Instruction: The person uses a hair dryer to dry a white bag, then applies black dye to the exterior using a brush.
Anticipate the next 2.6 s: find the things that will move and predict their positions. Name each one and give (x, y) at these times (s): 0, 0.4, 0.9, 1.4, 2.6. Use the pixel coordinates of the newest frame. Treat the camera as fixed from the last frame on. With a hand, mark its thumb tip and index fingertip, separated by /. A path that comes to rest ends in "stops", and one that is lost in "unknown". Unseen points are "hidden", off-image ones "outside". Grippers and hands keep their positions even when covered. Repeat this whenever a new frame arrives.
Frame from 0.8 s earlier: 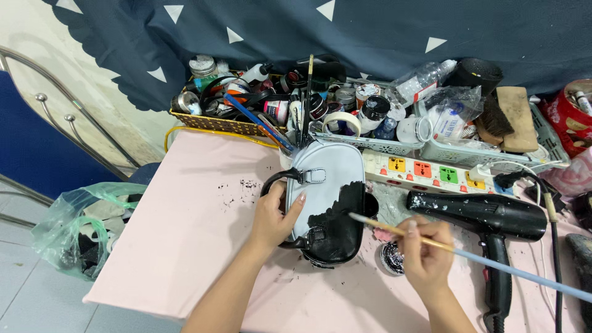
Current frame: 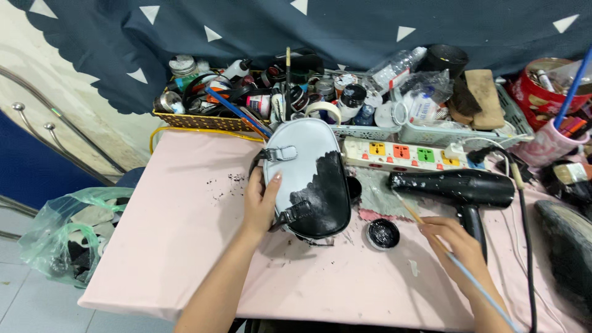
paintbrush with blue and wooden handle: (450, 257) (415, 258) stops
black hair dryer: (462, 192) (462, 192) (474, 179) (426, 172) (432, 185)
left hand: (279, 174)/(277, 162) (289, 182)/(281, 172) (290, 180)/(281, 167) (285, 175)/(277, 159) (287, 172)/(278, 156)
right hand: (426, 236)/(423, 228) (460, 230)/(485, 219) (465, 220)/(477, 222) (434, 219)/(449, 195) (437, 223)/(453, 210)

